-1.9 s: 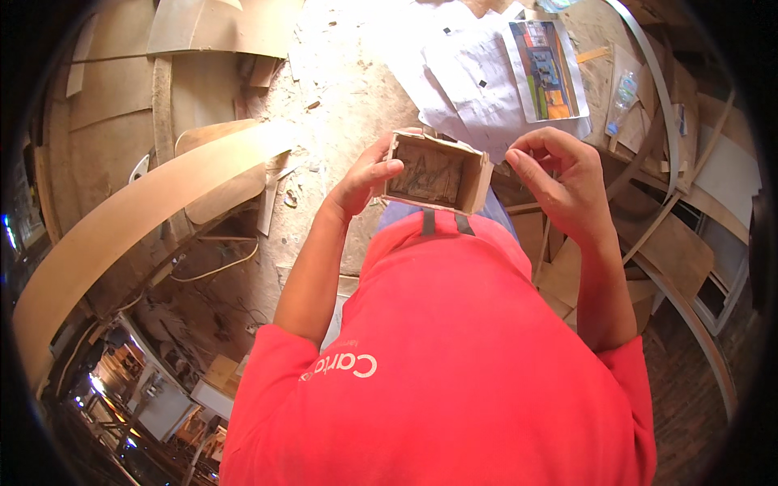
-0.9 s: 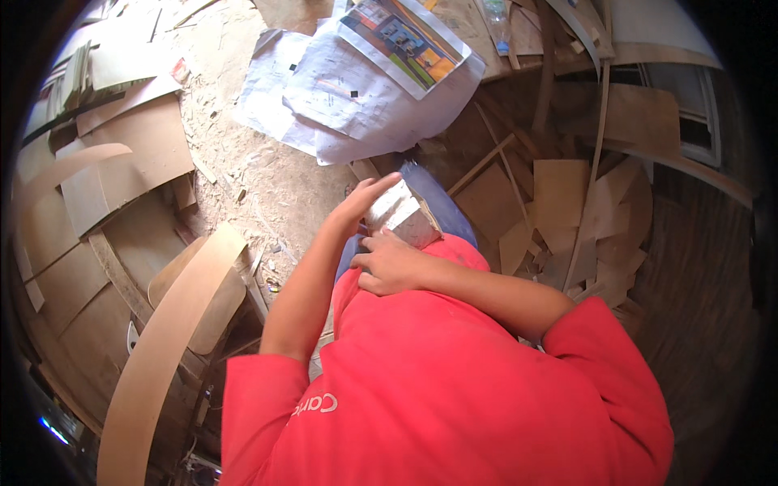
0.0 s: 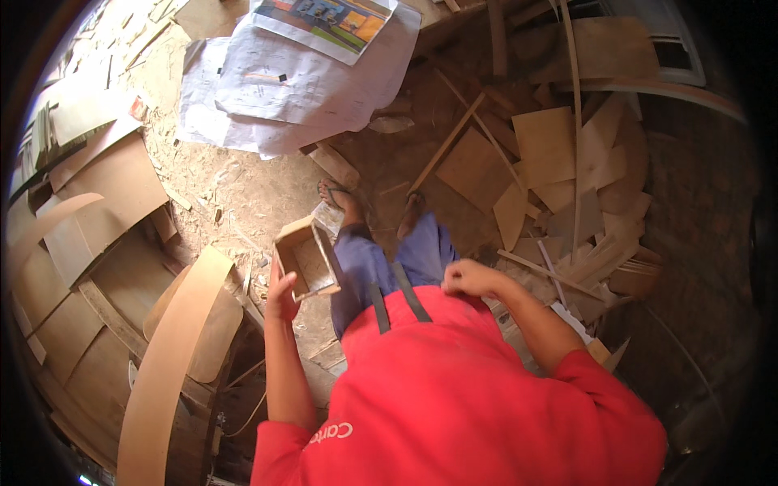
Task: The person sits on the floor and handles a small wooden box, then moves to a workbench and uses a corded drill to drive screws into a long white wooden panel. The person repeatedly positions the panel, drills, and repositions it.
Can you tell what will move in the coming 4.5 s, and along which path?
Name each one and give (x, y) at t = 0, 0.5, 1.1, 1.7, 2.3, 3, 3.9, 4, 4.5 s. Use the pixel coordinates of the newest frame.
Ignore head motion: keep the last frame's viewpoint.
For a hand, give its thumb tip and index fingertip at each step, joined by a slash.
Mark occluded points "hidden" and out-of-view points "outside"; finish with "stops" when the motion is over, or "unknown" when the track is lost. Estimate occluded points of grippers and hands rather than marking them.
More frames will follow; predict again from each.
small open brown box: (308, 259) (364, 223) (376, 178) (335, 164) (345, 173) (348, 178) (345, 171) stops
short pale wood block: hidden (393, 106) (393, 106) (393, 106) (384, 104) (424, 98) stops
left hand: (294, 277)/(289, 249) (358, 236)/(351, 218) (374, 183)/(366, 158) (331, 171)/(318, 158) (341, 184)/(331, 156) (348, 186)/(330, 164) (342, 182)/(321, 160) stops
right hand: (444, 293)/(451, 292) (470, 191)/(467, 189) (468, 161)/(467, 166) (498, 162)/(497, 161) (384, 107)/(384, 93) (400, 104)/(400, 97) (377, 107)/(376, 103) (377, 106)/(376, 102) (357, 124)/(354, 117)

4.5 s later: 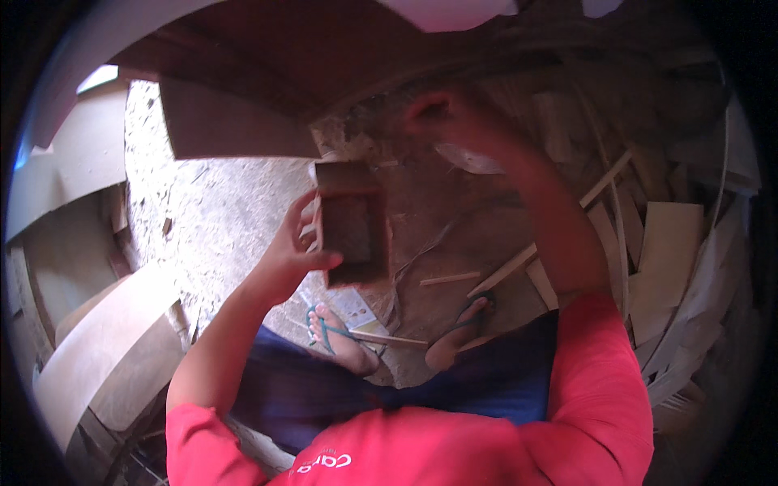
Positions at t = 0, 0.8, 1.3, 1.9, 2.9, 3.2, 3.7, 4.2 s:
small open brown box: (351, 228) (335, 274) (343, 259) (349, 240) (314, 288) (315, 289) (319, 298) (321, 303)
left hand: (341, 259)/(317, 193) (323, 314)/(310, 235) (320, 290)/(319, 213) (325, 276)/(330, 191) (293, 330)/(286, 252) (296, 328)/(291, 254) (299, 344)/(287, 256) (305, 348)/(289, 253)
right hand: (422, 126)/(420, 111) (464, 78)/(470, 74) (484, 124)/(481, 109) unknown

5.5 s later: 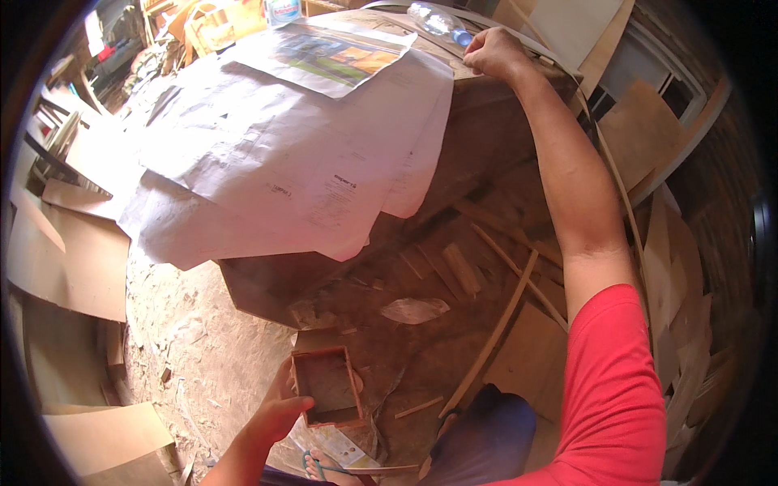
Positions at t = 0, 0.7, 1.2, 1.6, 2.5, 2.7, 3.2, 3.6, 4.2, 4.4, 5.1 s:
small open brown box: (326, 383) (310, 387) (307, 391) (305, 390) (316, 390) (313, 398) (294, 403) (289, 398) (288, 389) (288, 391) (262, 389)
left hand: (311, 403)/(304, 353) (299, 406)/(287, 355) (296, 410)/(282, 367) (295, 406)/(282, 366) (307, 406)/(285, 371) (303, 418)/(282, 369) (286, 423)/(267, 377) (280, 417)/(257, 379) (281, 404)/(257, 381) (278, 410)/(257, 378) (257, 406)/(237, 374)
right hand: (467, 63)/(470, 61) (444, 290)/(447, 287) (380, 275)/(378, 274) (385, 279)/(385, 278) (332, 325)/(327, 317) (363, 285)/(367, 278) (347, 293)/(349, 286) (330, 283)/(339, 274) (294, 368)/(293, 356) (328, 320)/(329, 311) (364, 312)/(362, 310)

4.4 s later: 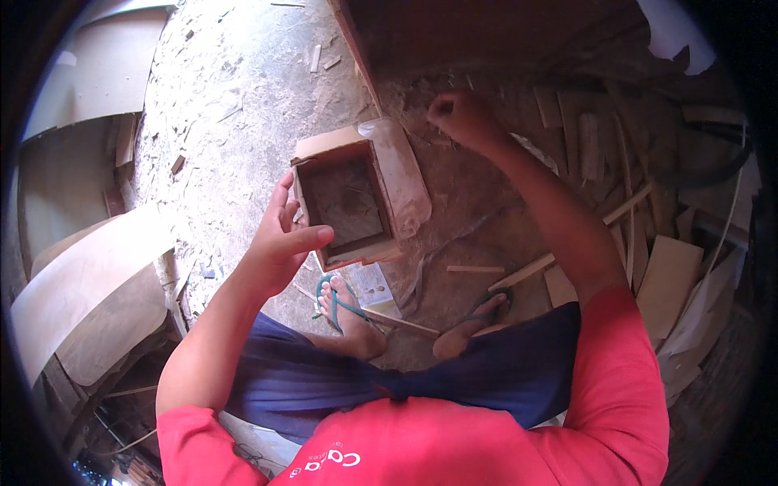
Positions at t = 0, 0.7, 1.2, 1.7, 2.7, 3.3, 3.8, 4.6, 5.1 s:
small open brown box: (344, 200) (307, 192) (309, 192) (341, 197) (412, 203) (395, 210) (359, 236) (365, 228) (351, 239)
left hand: (325, 232)/(300, 172) (294, 224)/(271, 163) (299, 226)/(273, 162) (326, 227)/(295, 167) (404, 225)/(380, 153) (393, 240)/(361, 163) (355, 276)/(317, 184) (350, 259)/(318, 190) (336, 279)/(305, 196)
right hand: (425, 118)/(429, 108) (460, 127)/(458, 124) (456, 140)/(457, 136) (439, 142)/(440, 133) (515, 258)/(515, 251) (507, 197)/(501, 198) (459, 112)/(461, 112) (425, 104)/(429, 100) (413, 83)/(420, 82)

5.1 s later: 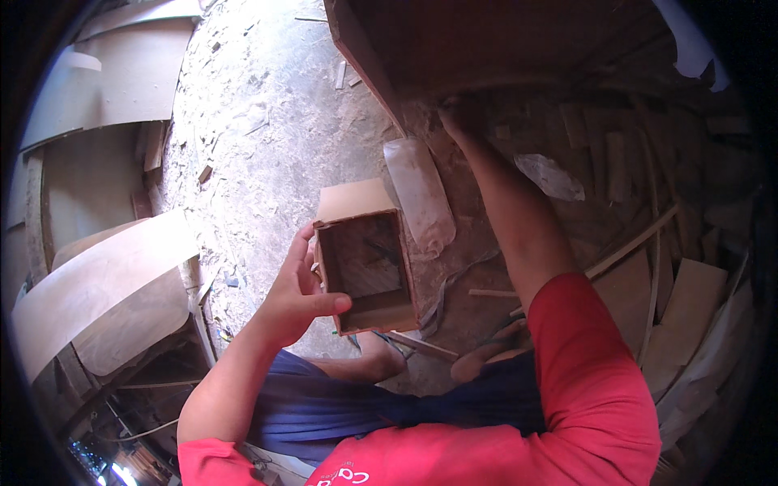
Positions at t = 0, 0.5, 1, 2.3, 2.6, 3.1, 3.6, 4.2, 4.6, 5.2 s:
small open brown box: (367, 265) (359, 264) (394, 255) (450, 359) (455, 361) outside hidden hidden hidden hidden
left hand: (350, 305)/(324, 220) (347, 301)/(323, 214) (380, 288)/(350, 218) (419, 377)/(451, 292) (427, 399)/(436, 309) unknown
right hand: (435, 102)/(442, 100) (405, 127)/(407, 124) (437, 140)/(434, 134) (563, 408)/(571, 410) (549, 421)/(559, 427) (641, 442)/(628, 432) unknown

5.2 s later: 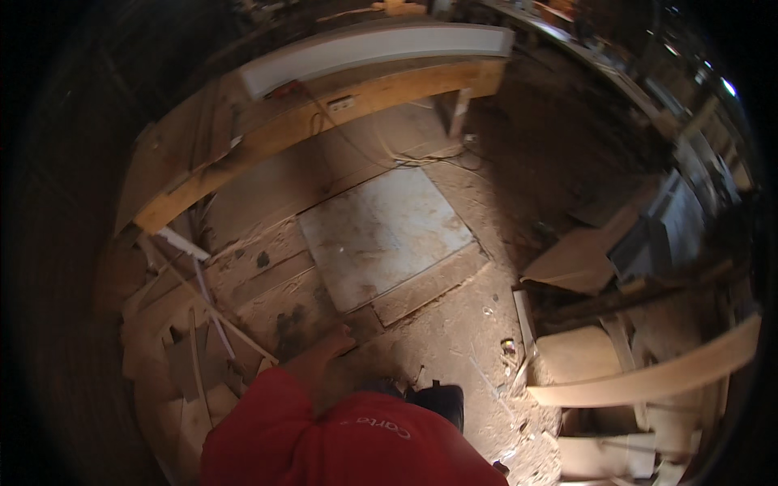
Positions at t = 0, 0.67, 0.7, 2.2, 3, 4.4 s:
red corded drill: (284, 90) (284, 90) (284, 90) (284, 90) (284, 90) (251, 41)
small metal screw: hidden hidden hidden hidden (278, 106) (247, 80)
left hand: (353, 343)/(348, 330) (362, 327)/(361, 330) (363, 325)/(361, 329) (252, 135)/(251, 137) (280, 106)/(281, 108) (248, 79)/(249, 78)
right hand: (482, 412)/(479, 417) (490, 177)/(491, 179) (480, 165)/(481, 168) (284, 115)/(280, 115) (280, 103)/(283, 105) (254, 35)/(270, 26)

